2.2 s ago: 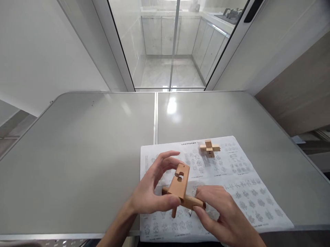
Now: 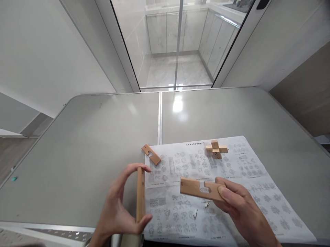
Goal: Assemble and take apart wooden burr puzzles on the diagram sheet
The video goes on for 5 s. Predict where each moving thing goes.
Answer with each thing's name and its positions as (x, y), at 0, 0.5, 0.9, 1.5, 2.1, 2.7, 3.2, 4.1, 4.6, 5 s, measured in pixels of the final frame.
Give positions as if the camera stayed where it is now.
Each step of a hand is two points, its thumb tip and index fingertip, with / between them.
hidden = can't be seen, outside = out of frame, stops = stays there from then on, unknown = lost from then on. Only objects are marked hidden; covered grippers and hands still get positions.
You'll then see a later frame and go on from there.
brown flat wooden piece with oval hole, marked 2: (140, 195) (142, 162) (143, 162) (145, 160) stops
brown flat wooden piece with L-shaped notch, marked 3: (202, 190) (172, 152) (164, 149) (159, 147) stops
pale wooden bar with square notch: (216, 148) (216, 148) (216, 148) (216, 148) (216, 148) (216, 148) (219, 147) (208, 147) (205, 153) (205, 154)
pale notched wooden bar: (217, 150) (217, 150) (217, 150) (217, 150) (217, 150) (217, 150) (216, 148) (205, 147) (202, 147) (201, 152)
pale notched wooden bar with circular arrow mark: (217, 154) (217, 154) (217, 154) (217, 154) (217, 154) (217, 154) (220, 152) (211, 147) (197, 149) (197, 149)
left hand: (156, 210)/(146, 168) (152, 167)/(138, 151) (156, 165)/(141, 150) (156, 165)/(143, 149) (156, 163)/(143, 147) (157, 164)/(143, 145) (157, 166)/(142, 145) (211, 152)/(200, 136) (210, 158)/(203, 143) (209, 159)/(201, 144)
right hand: (213, 186)/(221, 210) (179, 155)/(189, 169) (171, 152)/(179, 162) (166, 154)/(173, 161) (172, 152)/(182, 159) (224, 135)/(228, 141) (220, 138)/(221, 142) (216, 142)/(211, 145) (210, 151)/(204, 149) (210, 150)/(209, 150)

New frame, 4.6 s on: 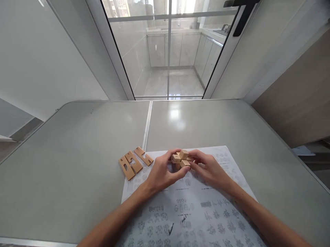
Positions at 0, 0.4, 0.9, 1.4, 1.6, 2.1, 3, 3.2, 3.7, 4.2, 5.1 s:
pale wooden bar with square notch: (184, 163) (185, 164) (185, 166) (184, 167) (184, 167) (184, 166) (184, 166) (185, 168) (186, 173) (186, 175) (175, 160)
pale notched wooden bar: (182, 157) (181, 162) (181, 161) (181, 161) (181, 162) (181, 162) (180, 163) (181, 164) (183, 166) (183, 167) (186, 156)
pale notched wooden bar with circular arrow mark: (178, 159) (179, 159) (180, 158) (181, 159) (181, 160) (180, 160) (179, 159) (180, 161) (178, 167) (178, 170) (193, 150)
left hand: (188, 168)/(183, 153) (187, 170)/(182, 154) (187, 171)/(181, 152) (188, 173)/(182, 155) (187, 172)/(181, 156) (188, 171)/(181, 156) (188, 172)/(183, 157) (189, 174)/(185, 159) (193, 180)/(189, 161) (190, 179)/(189, 163) (184, 167)/(177, 145)
right hand: (188, 161)/(184, 159) (189, 160)/(188, 161) (188, 162)/(184, 160) (188, 162)/(184, 159) (187, 163)/(184, 160) (187, 163)/(184, 159) (188, 162)/(184, 156) (188, 162)/(183, 159) (187, 165)/(184, 165) (185, 168)/(182, 166) (195, 151)/(191, 154)

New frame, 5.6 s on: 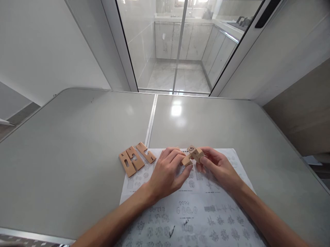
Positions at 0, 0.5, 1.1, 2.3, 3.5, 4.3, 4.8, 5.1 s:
pale wooden bar with square notch: (181, 159) (181, 159) (181, 159) (175, 157) (170, 154) (159, 156) stops
pale notched wooden bar: (188, 159) (188, 162) (191, 167) (181, 156) (172, 149) (160, 149) stops
pale notched wooden bar with circular arrow mark: (196, 154) (204, 163) (209, 171) (191, 159) (174, 147) (163, 144) stops
left hand: (190, 165)/(189, 165) (192, 167)/(192, 167) (194, 170)/(190, 174) (177, 164)/(169, 172) (177, 155)/(178, 145) (188, 176)/(193, 179) stops
right hand: (199, 157)/(194, 156) (208, 160)/(193, 158) (216, 172)/(187, 159) (190, 164)/(190, 158) (194, 162)/(186, 153) (193, 164)/(187, 163) (195, 165)/(188, 167) (195, 164)/(189, 168)

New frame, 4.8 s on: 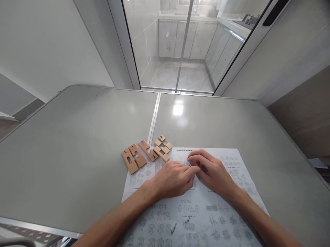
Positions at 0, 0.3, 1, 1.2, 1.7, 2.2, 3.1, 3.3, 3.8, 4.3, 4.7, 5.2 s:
left hand: (190, 174)/(194, 177) (190, 174)/(195, 176) (190, 174)/(195, 176) (190, 173)/(195, 176) (190, 174)/(195, 176) (190, 174)/(194, 177) (189, 173)/(194, 176) (189, 174)/(194, 176) (190, 173)/(195, 176) (189, 174)/(195, 176) (180, 169)/(186, 169) (137, 165)/(121, 147)

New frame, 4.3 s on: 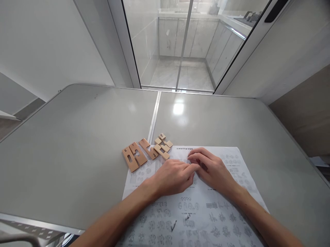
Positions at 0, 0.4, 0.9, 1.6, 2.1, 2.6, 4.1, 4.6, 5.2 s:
brown flat wooden piece with side-opening slot, marked 1: (138, 154) (138, 154) (138, 154) (141, 156) (142, 160) (151, 185) (190, 170) (190, 170) (195, 165)
brown flat wooden piece with oval hole, marked 2: (130, 158) (130, 158) (130, 158) (135, 165) (134, 168) (144, 193) (180, 172) (177, 170) (178, 164)
left hand: (189, 172)/(195, 174) (180, 167)/(186, 167) (137, 163)/(121, 145) (148, 163)/(140, 145) (148, 166)/(139, 146) (157, 193)/(149, 166) (192, 184)/(195, 157) (185, 184)/(190, 156) (186, 177)/(190, 152)
right hand: (196, 161)/(191, 165) (195, 160)/(192, 165) (195, 160)/(192, 165) (196, 160)/(192, 165) (195, 160)/(192, 165) (195, 159)/(192, 165) (189, 170)/(187, 153) (188, 183)/(184, 153) (191, 176)/(188, 149)

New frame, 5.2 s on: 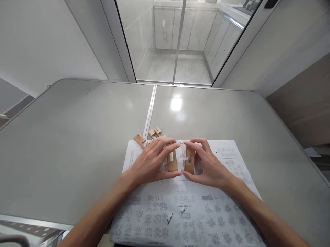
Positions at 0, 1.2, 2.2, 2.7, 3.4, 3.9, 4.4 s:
brown flat wooden piece with side-opening slot, marked 1: (190, 159) (192, 160) (191, 165) (191, 166) stops
brown flat wooden piece with oval hole, marked 2: (172, 158) (177, 161) (182, 170) (183, 170) (186, 173) stops
left hand: (181, 172)/(184, 146) (190, 185)/(184, 147) (193, 196)/(189, 153) (197, 199)/(188, 154) (198, 203)/(193, 156) stops
right hand: (186, 171)/(183, 143) (191, 155)/(190, 163) (192, 163)/(187, 166) (191, 164)/(187, 167) (189, 168)/(185, 174) (190, 168)/(182, 174) (190, 170)/(184, 176)

